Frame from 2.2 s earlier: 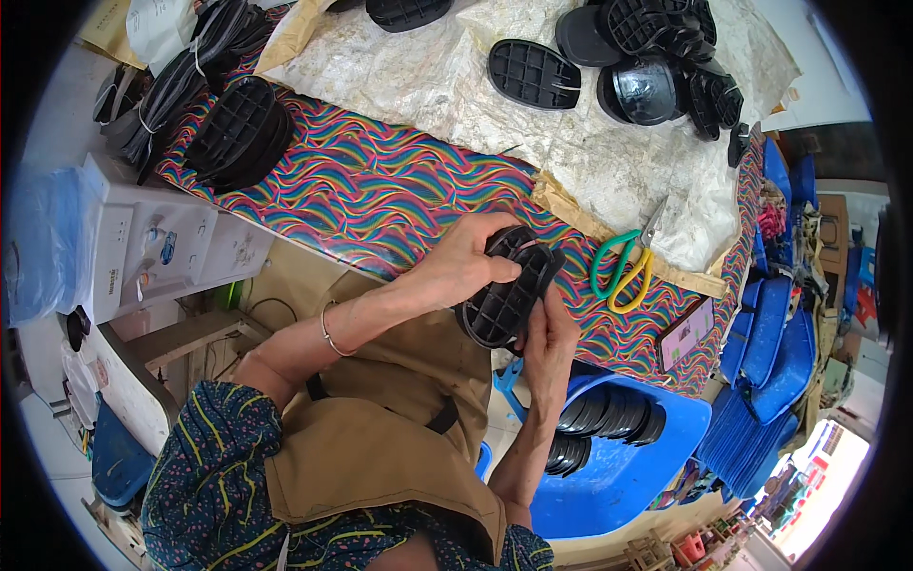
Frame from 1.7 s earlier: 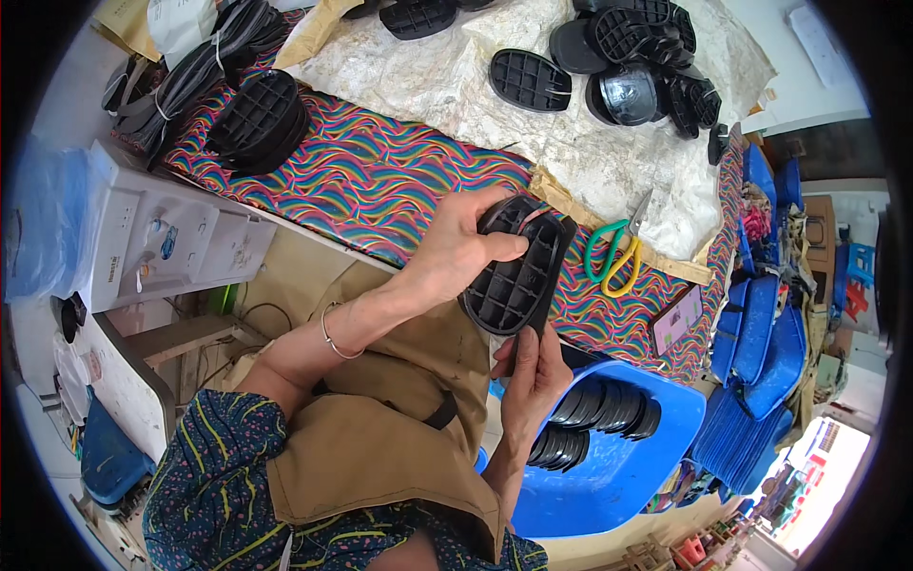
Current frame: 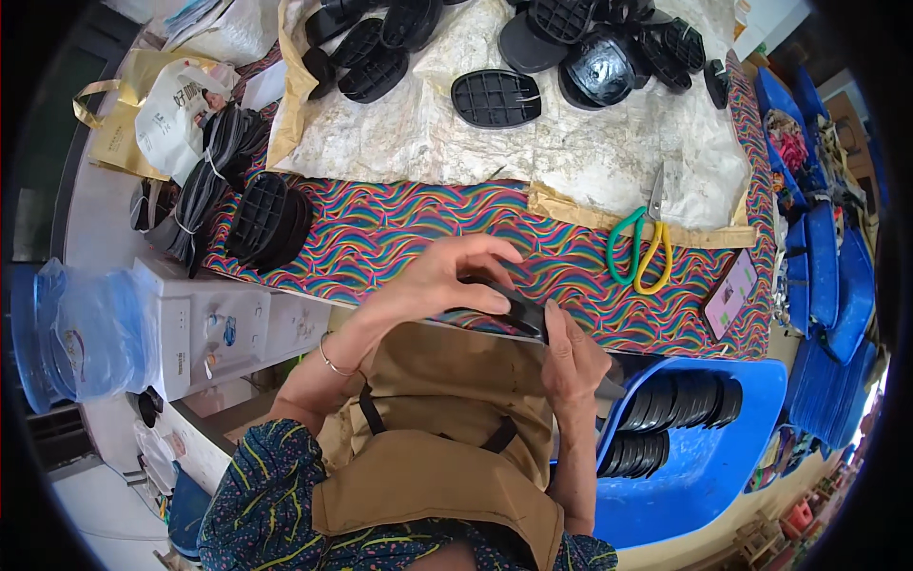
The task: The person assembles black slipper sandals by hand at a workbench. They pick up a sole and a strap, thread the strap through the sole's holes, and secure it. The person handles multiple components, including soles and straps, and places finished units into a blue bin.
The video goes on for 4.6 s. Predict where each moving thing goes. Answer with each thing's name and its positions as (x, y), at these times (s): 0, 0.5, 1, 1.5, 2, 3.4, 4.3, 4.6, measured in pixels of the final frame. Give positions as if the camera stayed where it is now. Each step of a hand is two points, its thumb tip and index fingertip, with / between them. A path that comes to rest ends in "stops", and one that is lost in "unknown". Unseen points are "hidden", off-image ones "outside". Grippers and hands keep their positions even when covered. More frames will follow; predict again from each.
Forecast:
black oval heel sole: (506, 305) (515, 303) (510, 319) (506, 309) (507, 309) (524, 314) (466, 465) (478, 434)
black edging strap: (529, 317) (533, 307) (533, 340) (527, 356) (530, 346) (533, 320) (542, 438) (536, 394)
left hand: (504, 313)/(521, 270) (522, 323)/(541, 283) (508, 340)/(524, 300) (495, 342)/(511, 300) (498, 342)/(510, 294) (503, 318)/(559, 320) (472, 447)/(462, 395) (494, 405)/(473, 339)
right hand: (556, 335)/(549, 304) (550, 331)/(554, 299) (562, 348)/(570, 318) (548, 376)/(555, 372) (540, 351)/(541, 343) (554, 318)/(545, 326) (580, 465)/(592, 448) (548, 445)/(562, 433)

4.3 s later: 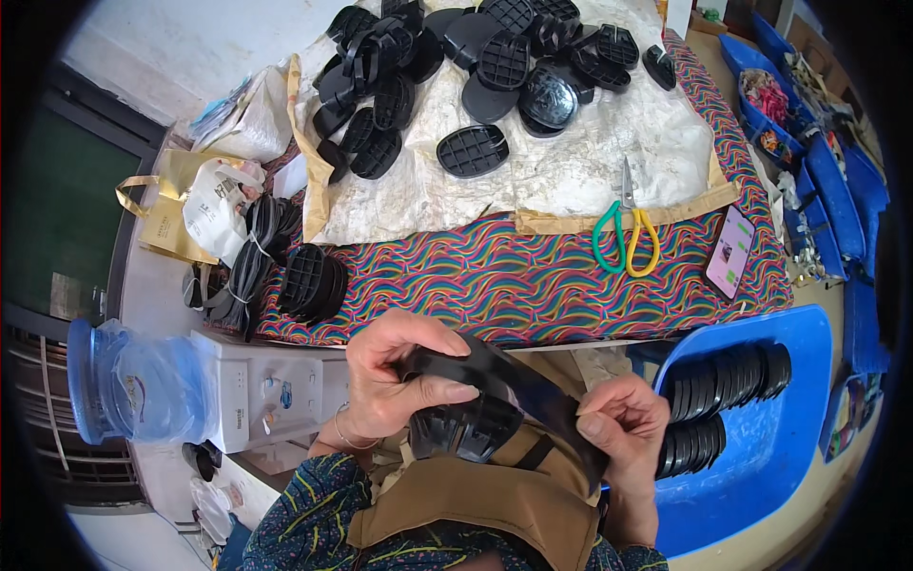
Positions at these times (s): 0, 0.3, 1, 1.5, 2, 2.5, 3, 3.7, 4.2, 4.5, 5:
black oval heel sole: (464, 411) (475, 391) (495, 371) (518, 368) (541, 371) (549, 386) (552, 397) (567, 387) (631, 371) (624, 367) (615, 371)
black edging strap: (531, 388) (523, 357) (538, 359) (552, 358) (581, 333) (567, 338) (568, 346) (580, 330) (647, 309) (638, 307) (632, 311)
left hand: (469, 399)/(447, 347) (483, 364)/(456, 312) (494, 332)/(473, 281) (521, 331)/(511, 284) (541, 342)/(513, 296) (553, 365)/(531, 325) (568, 377)/(564, 336) (580, 368)/(579, 291) (534, 325)/(580, 302) (565, 375)/(589, 332) (570, 358)/(583, 325)
right hand: (583, 419)/(591, 402) (555, 411)/(566, 398) (538, 401)/(563, 386) (539, 413)/(582, 372) (576, 406)/(571, 373) (591, 381)/(587, 352) (596, 368)/(597, 341) (604, 359)/(602, 328) (685, 359)/(667, 328) (681, 360)/(667, 333) (666, 361)/(664, 327)

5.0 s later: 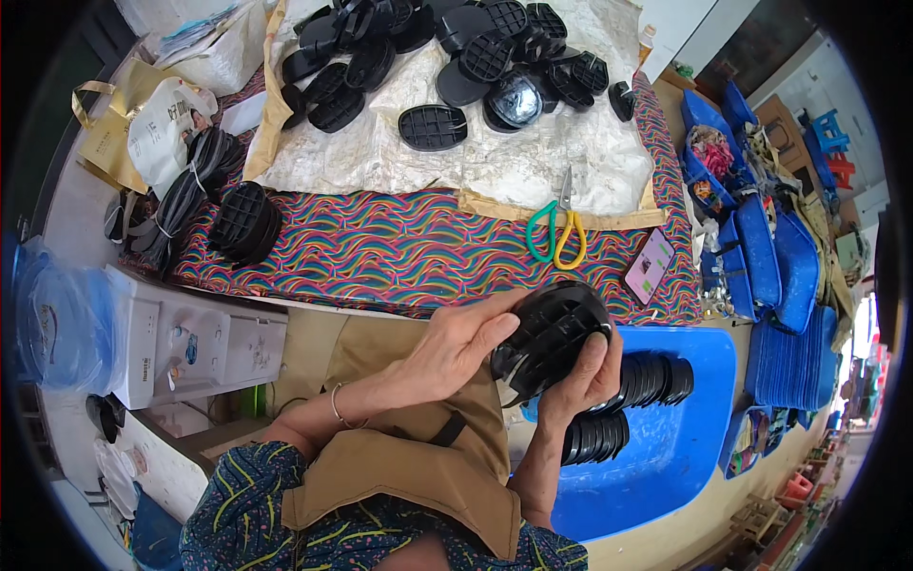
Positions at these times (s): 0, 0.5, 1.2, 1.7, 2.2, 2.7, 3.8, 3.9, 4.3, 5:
black oval heel sole: (551, 338) (529, 347) (489, 337) (460, 369) (473, 353) (477, 341) (484, 293) (483, 291) (505, 320) (542, 313)
black edging strap: (571, 287) (551, 298) (514, 291) (478, 321) (497, 304) (496, 291) (495, 238) (494, 236) (522, 261) (564, 266)
left hand: (514, 318)/(525, 293) (515, 307)/(524, 295) (500, 338)/(519, 264) (481, 367)/(520, 301) (482, 342)/(496, 273) (488, 332)/(496, 258) (484, 287)/(452, 224) (487, 283)/(454, 217) (502, 318)/(512, 249) (495, 309)/(509, 271)
right hand: (597, 335)/(594, 309) (574, 338)/(572, 313) (523, 350)/(530, 311) (508, 329)/(499, 314) (521, 339)/(523, 308) (523, 335)/(526, 302) (512, 326)/(515, 307) (515, 321)/(519, 299) (554, 293)/(538, 284) (583, 315)/(585, 292)

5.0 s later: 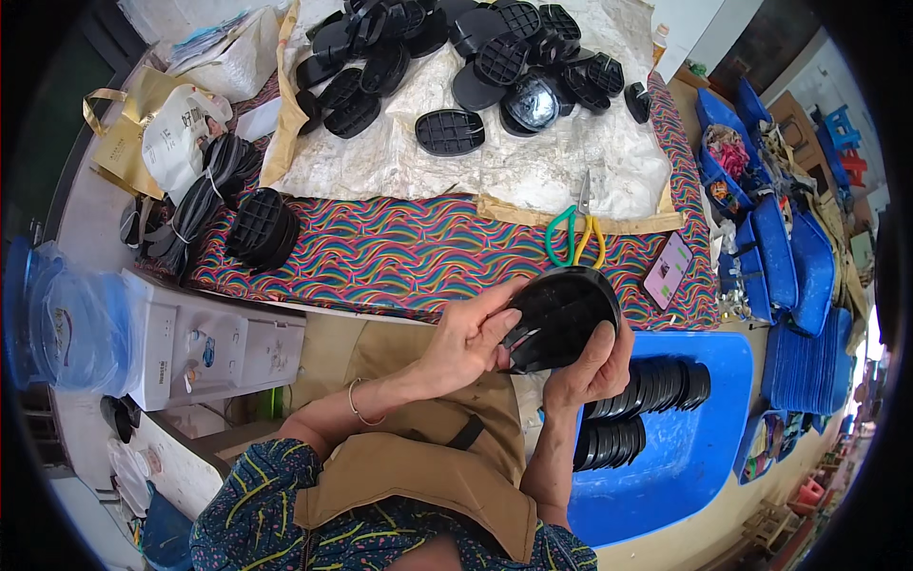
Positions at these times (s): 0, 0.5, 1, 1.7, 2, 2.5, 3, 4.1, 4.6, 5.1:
black oval heel sole: (559, 320) (491, 273) (483, 285) (498, 275) (505, 267) (524, 263) (504, 261) (497, 270) (495, 262) (486, 271)
black edging strap: (581, 273) (492, 268) (490, 280) (505, 269) (513, 257) (531, 233) (502, 255) (497, 262) stops
left hand: (512, 316)/(526, 277) (469, 282)/(481, 253) (469, 289)/(483, 265) (486, 275)/(487, 253) (490, 265)/(488, 243) (499, 235)/(482, 219) (478, 272)/(484, 247) (486, 267)/(505, 250) (490, 262)/(503, 247) (479, 264)/(492, 253)
right hand: (600, 321)/(602, 298) (499, 295)/(510, 257) (490, 294)/(500, 267) (499, 282)/(507, 261) (509, 264)/(516, 249) (549, 253)/(548, 244) (560, 269)/(547, 255) (513, 254)/(522, 251) (509, 275)/(523, 272) (506, 299)/(507, 323)

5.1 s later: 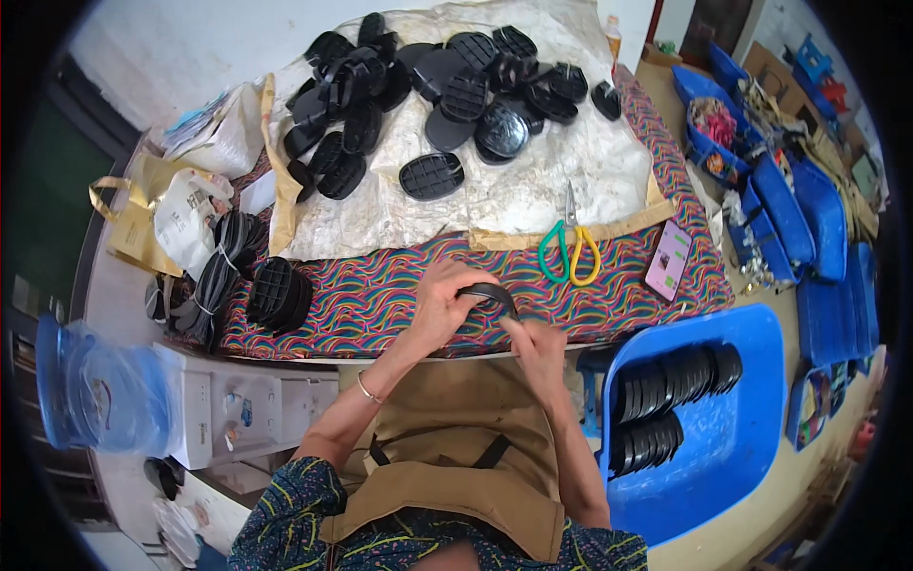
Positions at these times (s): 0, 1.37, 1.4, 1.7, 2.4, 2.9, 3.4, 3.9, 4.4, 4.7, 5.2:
black oval heel sole: (486, 301) (535, 331) (533, 331) (532, 333) (507, 355) (505, 365) (499, 368) (499, 357) (465, 330) (465, 324) (468, 302)
black edging strap: (494, 291) (540, 281) (538, 282) (535, 288) (520, 314) (517, 328) (509, 333) (507, 316) (463, 279) (461, 273) (464, 256)
left hand: (479, 296)/(489, 283) (495, 313)/(510, 323) (495, 309)/(510, 320) (487, 316)/(509, 309) (493, 328)/(502, 318) (491, 330)/(503, 330) (495, 338)/(503, 334) (472, 335)/(495, 306) (434, 292)/(479, 273) (424, 279)/(472, 264) (423, 264)/(467, 250)
right hand: (512, 323)/(518, 346) (593, 335)/(562, 317) (590, 336)/(560, 316) (583, 327)/(555, 314) (550, 330)/(529, 331) (537, 333)/(527, 345) (524, 333)/(522, 347) (538, 322)/(512, 330) (524, 322)/(490, 320) (514, 315)/(492, 310) (477, 339)/(507, 291)

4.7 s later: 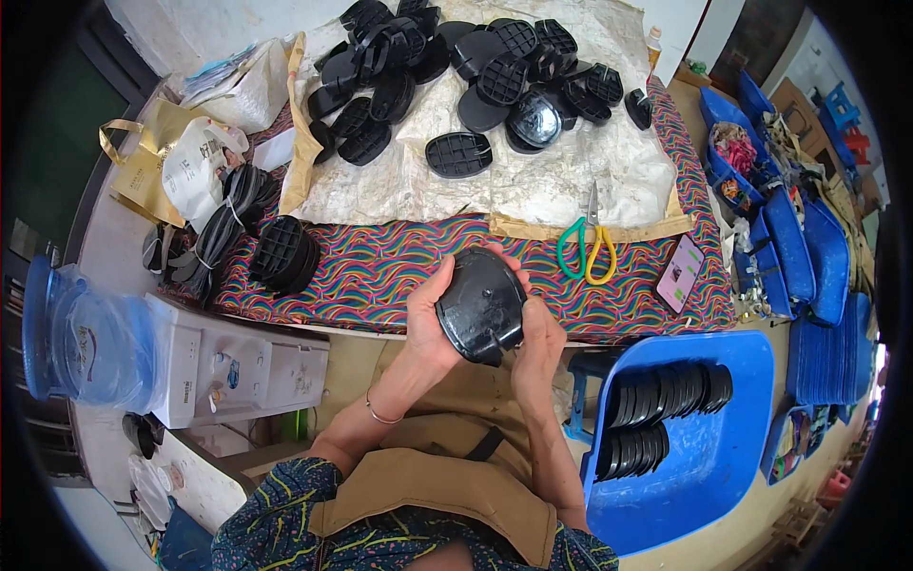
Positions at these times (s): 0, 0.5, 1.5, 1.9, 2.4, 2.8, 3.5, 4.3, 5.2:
black oval heel sole: (481, 305) (486, 284) (275, 247) (282, 242) (272, 251) (269, 261) (360, 282) (476, 281) (484, 300)
stack of black heel soles: (285, 256) (285, 256) (285, 256) (285, 256) (271, 259) (259, 261) (342, 260) (476, 261) (489, 270)
left hand: (445, 254)/(495, 245) (445, 239)/(491, 231) (312, 216)/(273, 207) (314, 219)/(269, 203) (291, 234)/(273, 222) (284, 246)/(278, 229) (364, 284)/(347, 227) (488, 265)/(477, 236) (492, 264)/(481, 227)
right hand: (530, 303)/(507, 295) (491, 322)/(525, 278) (520, 294)/(517, 284) (519, 295)/(517, 285) (486, 292)/(483, 282) (321, 273)/(328, 256) (380, 300)/(410, 222) (489, 301)/(509, 224) (512, 264)/(521, 234)

